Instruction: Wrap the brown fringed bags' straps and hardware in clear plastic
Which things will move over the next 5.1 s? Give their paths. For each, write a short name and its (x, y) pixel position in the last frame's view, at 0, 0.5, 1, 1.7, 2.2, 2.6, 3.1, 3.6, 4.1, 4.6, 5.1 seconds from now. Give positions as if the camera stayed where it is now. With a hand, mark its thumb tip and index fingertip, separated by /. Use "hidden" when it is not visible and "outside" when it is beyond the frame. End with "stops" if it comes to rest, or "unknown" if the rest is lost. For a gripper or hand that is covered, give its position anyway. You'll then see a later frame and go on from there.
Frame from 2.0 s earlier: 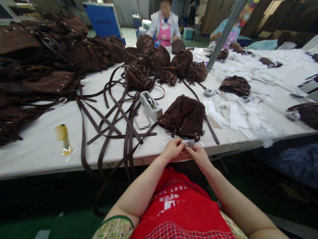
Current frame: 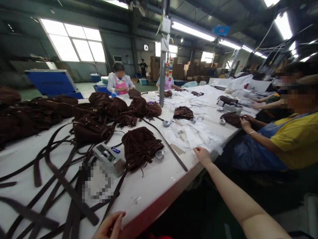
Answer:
long clear plastic sleeve: hidden hidden hidden (211, 150) (211, 150) (213, 152) (215, 155) (199, 177) (182, 206) (177, 204) (178, 221)
right hand: (194, 149)/(193, 152) (207, 143)/(208, 143) (209, 144)/(211, 144) (211, 144)/(213, 146) (206, 144)/(209, 148) unknown

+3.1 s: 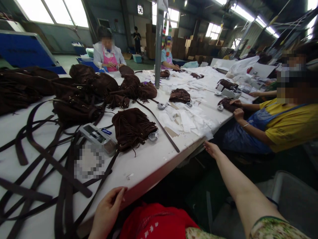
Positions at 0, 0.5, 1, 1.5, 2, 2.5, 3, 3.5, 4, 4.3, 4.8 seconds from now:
long clear plastic sleeve: (207, 138) (189, 158) (169, 184) (163, 183) (164, 198) outside hidden hidden hidden hidden hidden
long brown bag strap: (101, 185) (101, 185) (101, 185) (101, 185) (101, 185) (101, 185) (101, 185) (101, 185) (101, 185) (101, 185) outside
left hand: (125, 191)/(125, 190) (139, 186)/(140, 186) (160, 189)/(161, 194) (153, 209)/(149, 188) (158, 216)/(158, 202) outside unknown
right hand: (204, 142)/(205, 143) (188, 163)/(189, 164) (163, 209)/(160, 203) (151, 190)/(146, 196) (147, 215)/(139, 198) (151, 155)/(147, 157) unknown

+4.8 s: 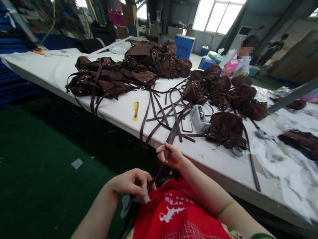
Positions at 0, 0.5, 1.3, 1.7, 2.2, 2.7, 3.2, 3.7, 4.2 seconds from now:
long clear plastic sleeve: (142, 197) (98, 210) (138, 199) (143, 193) (135, 197) (143, 188) (151, 171) (143, 177) (136, 183)
long brown bag strap: (161, 166) (148, 161) (178, 153) (176, 157) (182, 155) (178, 157) (172, 153) (167, 164) (157, 164)
left hand: (146, 193)/(146, 195) (97, 197)/(94, 202) (152, 182)/(152, 182) (155, 182)/(151, 183) (148, 184)/(144, 186) (150, 171)/(156, 174) (150, 163)/(154, 173) (147, 165)/(150, 173) (138, 173)/(140, 184)
right hand: (164, 143)/(158, 152) (186, 133)/(174, 130) (155, 157)/(149, 161) (157, 161)/(154, 164) (164, 161)/(158, 164) (158, 164)/(149, 163) (166, 148)/(160, 151) (153, 158)/(146, 160) (156, 154)/(147, 161)

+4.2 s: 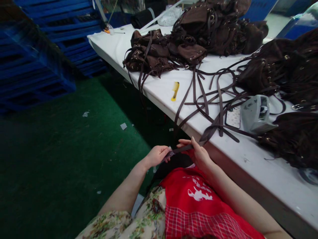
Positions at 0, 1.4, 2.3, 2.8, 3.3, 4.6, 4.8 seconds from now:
long clear plastic sleeve: (168, 156) (164, 156) (202, 139) (236, 140) (234, 151) (207, 153) (217, 151)
long brown bag strap: (185, 148) (190, 138) (216, 140) (242, 144) (247, 155) (227, 148) (223, 150)
left hand: (172, 149)/(170, 158) (174, 140)/(171, 149) (210, 135)/(201, 141) (239, 139)/(227, 144) (241, 155)/(231, 150) (199, 154)/(196, 162) (206, 153)/(202, 163)
right hand: (191, 138)/(181, 142) (195, 143)/(190, 146) (224, 140)/(219, 148) (249, 146)/(236, 147) (216, 151)/(206, 151) (218, 143)/(202, 143) (211, 146)/(195, 144)

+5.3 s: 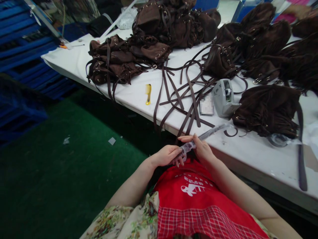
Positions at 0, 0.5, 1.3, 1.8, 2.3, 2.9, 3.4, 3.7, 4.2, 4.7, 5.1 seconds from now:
long clear plastic sleeve: (188, 147) (191, 146) (184, 147) (185, 147) (190, 146) (189, 140) (188, 135) (194, 139) (183, 137) (218, 145) (224, 171)
long brown bag strap: (199, 139) (199, 139) (189, 144) (195, 141) (198, 139) (194, 136) (188, 135) (194, 139) (183, 137) (213, 142) (215, 166)
left hand: (184, 150)/(187, 157) (185, 150)/(185, 161) (168, 163)/(164, 172) (177, 155)/(175, 161) (187, 148)/(184, 156) (182, 147)/(181, 152) unknown
right hand: (194, 135)/(183, 143) (199, 131)/(197, 145) (212, 120)/(208, 129) (195, 134)/(186, 144) (192, 135)/(182, 141) (193, 137)/(187, 136) (184, 152)/(181, 144) (178, 162)/(175, 157) (183, 157)/(179, 149) (267, 185)/(253, 179) (273, 203)/(283, 233)

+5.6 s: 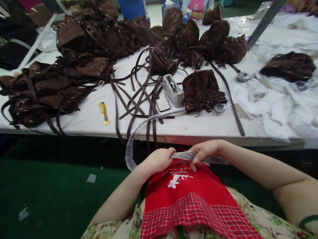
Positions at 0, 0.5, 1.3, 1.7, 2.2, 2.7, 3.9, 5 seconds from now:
long clear plastic sleeve: (131, 156) (126, 155) (130, 155) (132, 159) (128, 149) (132, 151) (134, 138) (138, 138)
long brown bag strap: (131, 156) (126, 155) (130, 155) (132, 159) (128, 149) (132, 151) (134, 138) (138, 138)
left hand: (174, 159)/(177, 154) (177, 156)/(175, 163) (179, 159)/(181, 154) (182, 139)/(183, 140) (179, 127)/(179, 126) (185, 135)/(182, 130) (187, 130)/(186, 129) (189, 129)/(187, 128)
right hand: (195, 162)/(191, 167) (190, 143)/(194, 147) (187, 126)/(185, 122) (184, 123)/(182, 122) (184, 124)/(181, 123) (182, 126)/(189, 127) (193, 128)/(190, 129) (190, 124)/(191, 126)

